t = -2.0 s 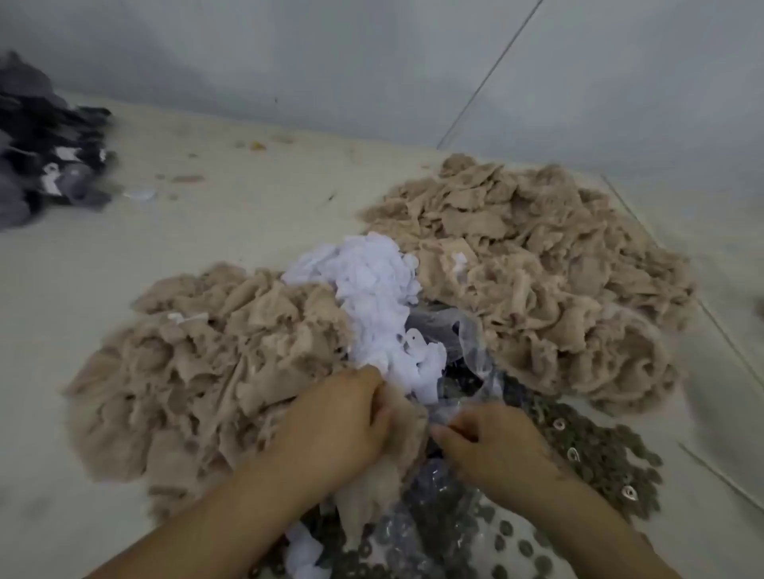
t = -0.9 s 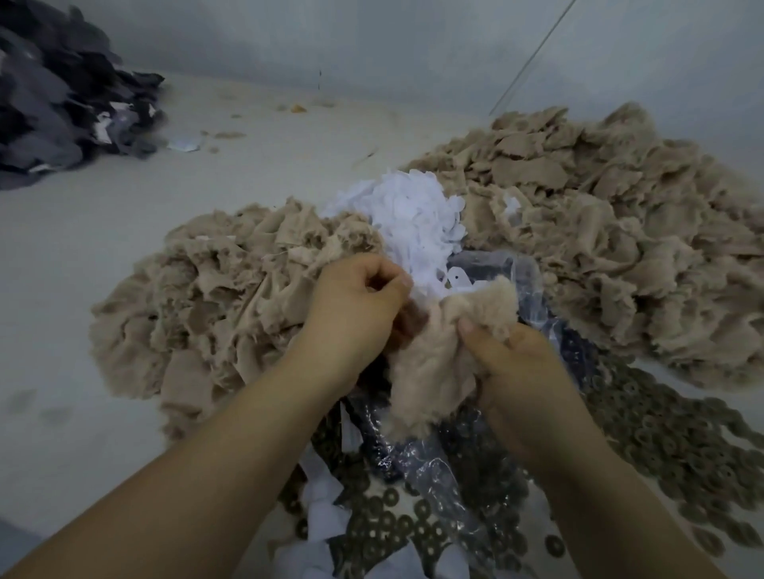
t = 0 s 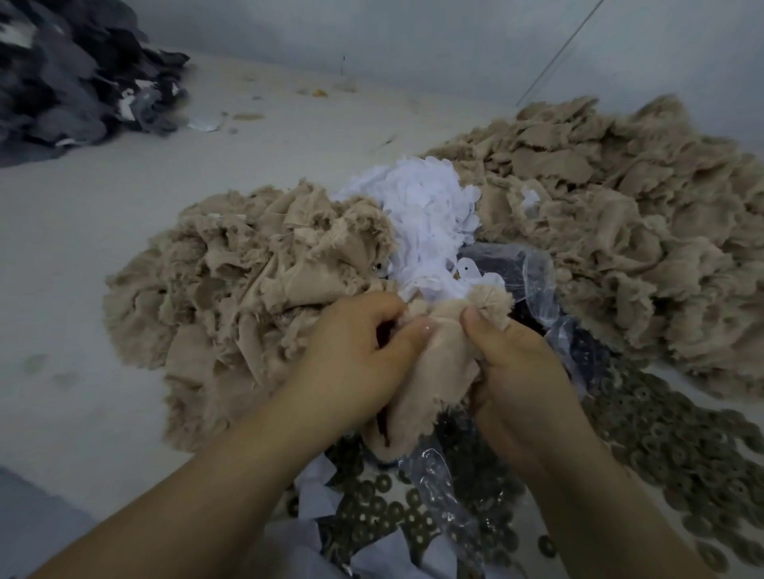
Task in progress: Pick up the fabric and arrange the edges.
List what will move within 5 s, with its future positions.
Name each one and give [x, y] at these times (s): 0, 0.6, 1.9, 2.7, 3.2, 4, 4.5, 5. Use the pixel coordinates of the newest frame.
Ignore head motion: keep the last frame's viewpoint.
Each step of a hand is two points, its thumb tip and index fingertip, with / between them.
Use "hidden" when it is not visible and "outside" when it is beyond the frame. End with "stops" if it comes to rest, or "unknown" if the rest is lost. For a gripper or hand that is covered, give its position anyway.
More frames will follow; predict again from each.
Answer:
beige furry fabric piece: [432, 368] [429, 373] [442, 343] [433, 383] [433, 385] [427, 386] [428, 385] [440, 378]
left hand: [432, 312]/[402, 351] [408, 295]/[428, 320] [432, 280]/[441, 286] [442, 303]/[434, 324] [450, 322]/[435, 334] [433, 327]/[434, 331] [430, 333]/[427, 341] [439, 331]/[437, 338]
right hand: [466, 307]/[427, 310] [431, 332]/[401, 319] [508, 308]/[449, 293] [436, 335]/[397, 323] [432, 334]/[396, 323] [434, 333]/[391, 328] [441, 331]/[409, 329] [521, 338]/[523, 335]

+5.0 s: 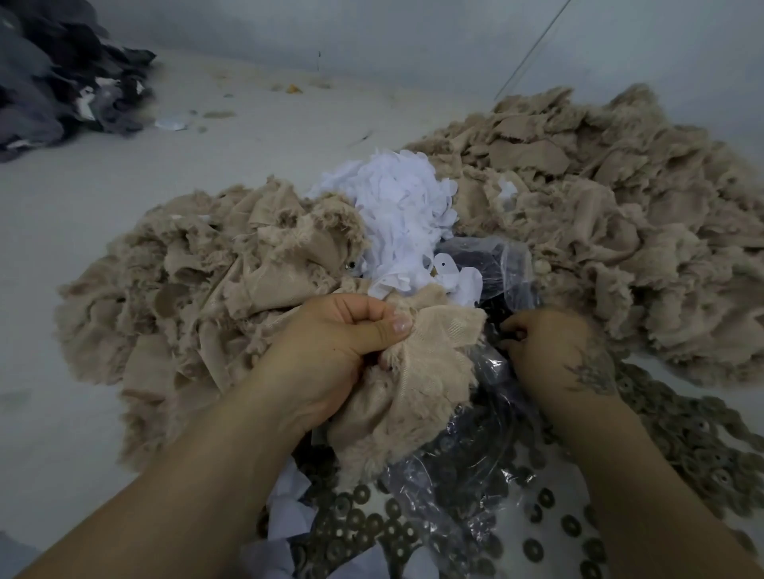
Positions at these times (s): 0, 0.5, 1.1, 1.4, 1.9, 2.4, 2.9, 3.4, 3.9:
beige furry fabric piece: [415, 380] [413, 383] [425, 377] [419, 376] [420, 370] [420, 373] [430, 370] [428, 372] [420, 382]
small black plastic stud: hidden [495, 325] hidden hidden hidden hidden hidden hidden [417, 337]
left hand: [413, 331]/[412, 338] [408, 333]/[407, 338] [435, 321]/[428, 326] [418, 319]/[410, 328] [400, 318]/[400, 330] [400, 320]/[401, 331] [414, 328]/[415, 333] [408, 329]/[408, 335] [408, 327]/[408, 333]
right hand: [502, 334]/[505, 330] [495, 309]/[484, 324] [439, 330]/[429, 323] [427, 331]/[427, 324] [430, 333]/[410, 313] [427, 340]/[418, 320] [422, 346]/[412, 328] [447, 316]/[418, 324] [423, 332]/[417, 319]

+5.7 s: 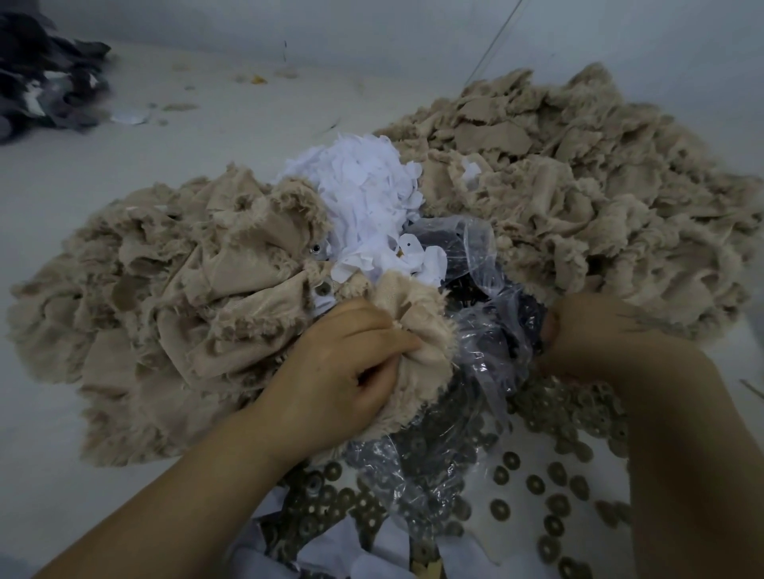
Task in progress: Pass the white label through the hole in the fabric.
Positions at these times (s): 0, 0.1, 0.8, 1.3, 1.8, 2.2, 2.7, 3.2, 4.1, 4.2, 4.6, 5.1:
beige furry fabric piece: [415, 352] [416, 355] [414, 355] [391, 373] [382, 369] [381, 372] [397, 371] [382, 373] [384, 363] [386, 363] [388, 359] [376, 336]
left hand: [395, 339]/[414, 336] [396, 340]/[413, 336] [395, 340]/[410, 334] [379, 322]/[396, 314] [374, 317]/[382, 301] [387, 322]/[385, 302] [386, 326]/[391, 321] [387, 327]/[390, 313] [383, 312]/[386, 294] [384, 312]/[385, 299] [387, 307]/[394, 294] [354, 270]/[353, 263]

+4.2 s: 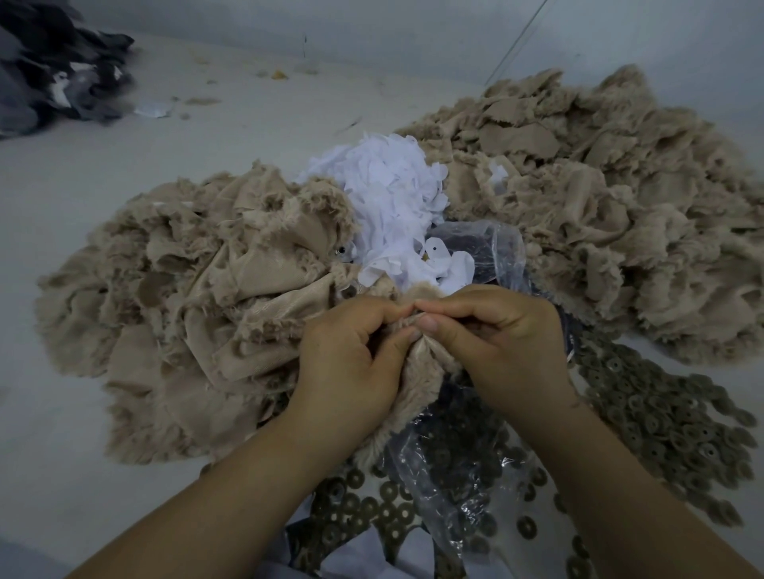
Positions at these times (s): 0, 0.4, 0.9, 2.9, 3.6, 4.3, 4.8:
beige furry fabric piece: [414, 372] [417, 369] [404, 343] [387, 336] [399, 342] [414, 359] [419, 362]
left hand: [414, 319]/[415, 305] [416, 314]/[424, 301] [385, 276]/[383, 268] [360, 303]/[360, 316] [384, 314]/[380, 325] [397, 320]/[388, 324] [410, 324]/[393, 340]
right hand: [421, 317]/[421, 292] [422, 307]/[422, 284] [411, 312]/[404, 319] [442, 357]/[448, 360] [443, 356]/[468, 370] [414, 345]/[399, 321] [409, 343]/[405, 326]

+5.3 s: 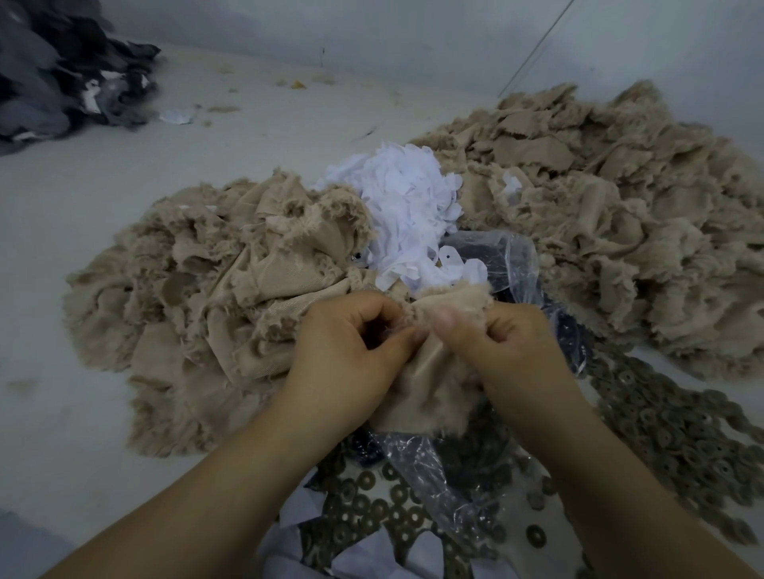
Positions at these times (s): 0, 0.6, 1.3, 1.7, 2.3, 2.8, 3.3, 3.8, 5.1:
left hand: [419, 325]/[409, 340] [418, 324]/[418, 335] [418, 315]/[425, 332] [410, 310]/[409, 335] [402, 301]/[407, 323] [409, 301]/[405, 338] [402, 298]/[402, 337] [401, 294]/[396, 336] [433, 320]/[421, 334]
right hand: [423, 312]/[458, 366] [432, 321]/[429, 312] [433, 314]/[435, 305] [433, 322]/[426, 309] [421, 323]/[400, 317] [420, 329]/[381, 330] [418, 336]/[374, 323] [408, 341]/[369, 335] [441, 320]/[431, 312]

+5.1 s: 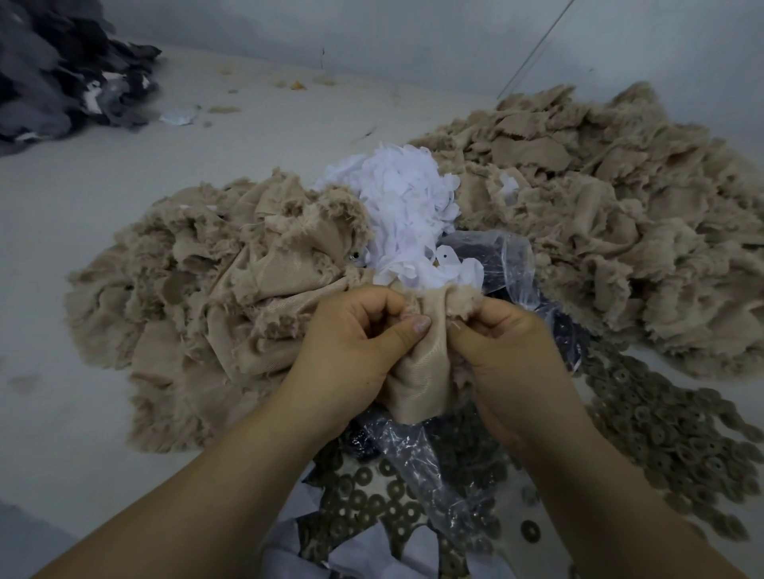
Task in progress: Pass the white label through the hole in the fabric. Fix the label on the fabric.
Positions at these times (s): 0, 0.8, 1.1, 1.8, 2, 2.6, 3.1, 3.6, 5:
beige furry fabric piece: [425, 356] [421, 364] [421, 362] [423, 364] [427, 367] [435, 370] [427, 375] [429, 377] [431, 394]
white label with hole: hidden hidden hidden hidden hidden hidden [472, 274] [465, 278] [503, 250]
left hand: [429, 318]/[417, 332] [421, 328]/[410, 341] [415, 323]/[416, 328] [412, 318]/[410, 336] [406, 319]/[396, 322] [409, 328]/[421, 319] [388, 335]/[407, 334] [403, 336]/[415, 340] [412, 354]/[433, 354]
right hand: [437, 319]/[428, 311] [430, 310]/[438, 332] [434, 311]/[432, 317] [433, 311]/[430, 310] [432, 319]/[426, 311] [437, 311]/[416, 321] [478, 315]/[479, 332] [469, 263]/[468, 270] [522, 239]/[520, 247]

